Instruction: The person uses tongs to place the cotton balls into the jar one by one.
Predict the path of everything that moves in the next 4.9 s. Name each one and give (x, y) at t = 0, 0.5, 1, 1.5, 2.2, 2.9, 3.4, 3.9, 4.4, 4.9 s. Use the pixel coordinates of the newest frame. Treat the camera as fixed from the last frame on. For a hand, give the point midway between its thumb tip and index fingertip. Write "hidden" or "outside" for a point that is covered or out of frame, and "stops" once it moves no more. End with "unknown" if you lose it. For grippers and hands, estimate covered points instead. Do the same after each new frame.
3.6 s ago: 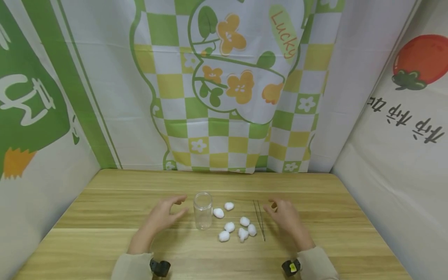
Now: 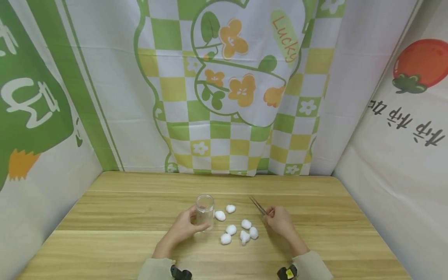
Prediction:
metal tongs: (261, 209) (258, 210) (254, 211) (251, 212) (247, 211) (246, 212) (247, 210) (247, 207) (246, 206) (243, 202)
white cotton ball: (230, 208) (230, 208) (230, 208) (230, 208) (230, 208) (230, 210) (231, 209) (231, 206) (230, 203) (226, 198)
right hand: (259, 215) (253, 210) (248, 210) (244, 210) (241, 209) (239, 210) (240, 209) (242, 207) (242, 204) (238, 201)

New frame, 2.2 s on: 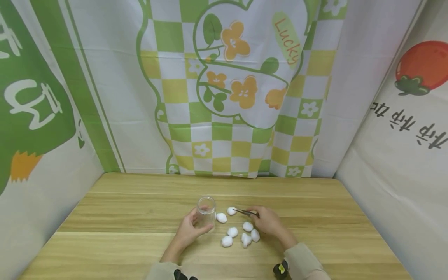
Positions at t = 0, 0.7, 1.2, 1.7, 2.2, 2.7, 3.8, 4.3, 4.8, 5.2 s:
metal tongs: (249, 213) (247, 215) (248, 212) (249, 209) (248, 208) (245, 204) (239, 200) (236, 200) (229, 203) (227, 203)
white cotton ball: (232, 211) (231, 211) (232, 210) (232, 208) (232, 205) (228, 200) (221, 195) (217, 196) (211, 199) (209, 201)
right hand: (242, 211) (241, 212) (242, 211) (244, 209) (244, 206) (240, 203) (235, 200) (232, 201) (226, 202) (224, 203)

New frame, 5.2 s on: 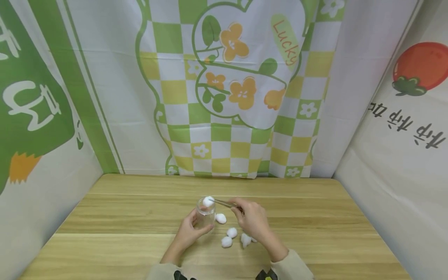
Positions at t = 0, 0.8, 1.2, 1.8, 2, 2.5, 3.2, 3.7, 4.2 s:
metal tongs: (227, 204) (226, 204) (227, 205) (234, 207) (235, 207) (237, 212) (236, 214) (237, 216) (237, 218)
white cotton ball: (208, 201) (207, 223) stops
right hand: (224, 204) (224, 205) (226, 206) (230, 207) (231, 207) (232, 211) (232, 213) (233, 215) (234, 217)

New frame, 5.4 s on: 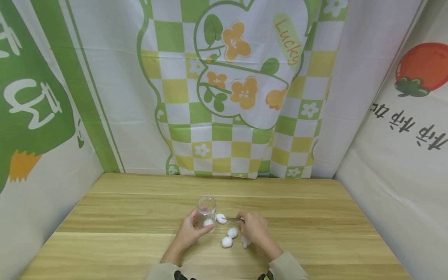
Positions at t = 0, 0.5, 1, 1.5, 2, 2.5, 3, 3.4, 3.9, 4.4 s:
metal tongs: (237, 219) (237, 218) (237, 216) (236, 213) (237, 208) (238, 206) (235, 205) (232, 206) (227, 207) (227, 208)
white cotton ball: (221, 219) (221, 217) (221, 215) (220, 210) (220, 202) (221, 199) (217, 199) (213, 199) (208, 202) (203, 224)
right hand: (232, 219) (232, 218) (233, 216) (232, 213) (233, 208) (235, 206) (231, 206) (229, 207) (224, 209) (225, 209)

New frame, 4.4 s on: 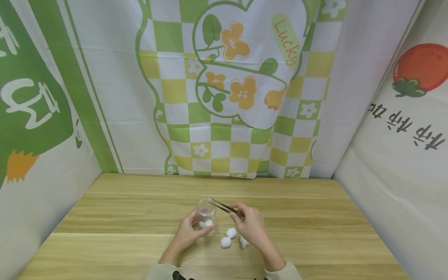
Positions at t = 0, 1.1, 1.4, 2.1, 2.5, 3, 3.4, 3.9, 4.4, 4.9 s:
metal tongs: (226, 208) (239, 205) (243, 205) (249, 210) (251, 214) (255, 217) (258, 220) (261, 224) stops
right hand: (224, 210) (236, 206) (240, 206) (246, 212) (248, 215) (252, 218) (256, 221) (258, 223) (258, 226) (258, 227)

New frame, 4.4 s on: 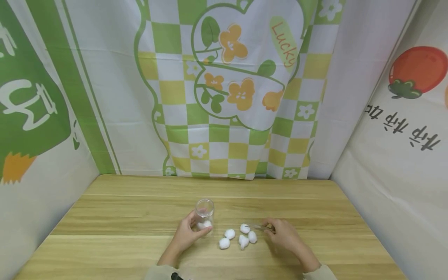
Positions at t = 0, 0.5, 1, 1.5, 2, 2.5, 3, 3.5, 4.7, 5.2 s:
metal tongs: (260, 227) (260, 228) (259, 230) (259, 230) (258, 228) (256, 226) (254, 223) (252, 219) (243, 211) (241, 210)
white cotton ball: (245, 229) (245, 229) (244, 229) (244, 229) (243, 227) (242, 224) (239, 220) (236, 217) (227, 207) (225, 204)
right hand: (257, 227) (256, 228) (254, 230) (254, 230) (253, 227) (252, 225) (250, 223) (247, 220) (239, 212) (237, 210)

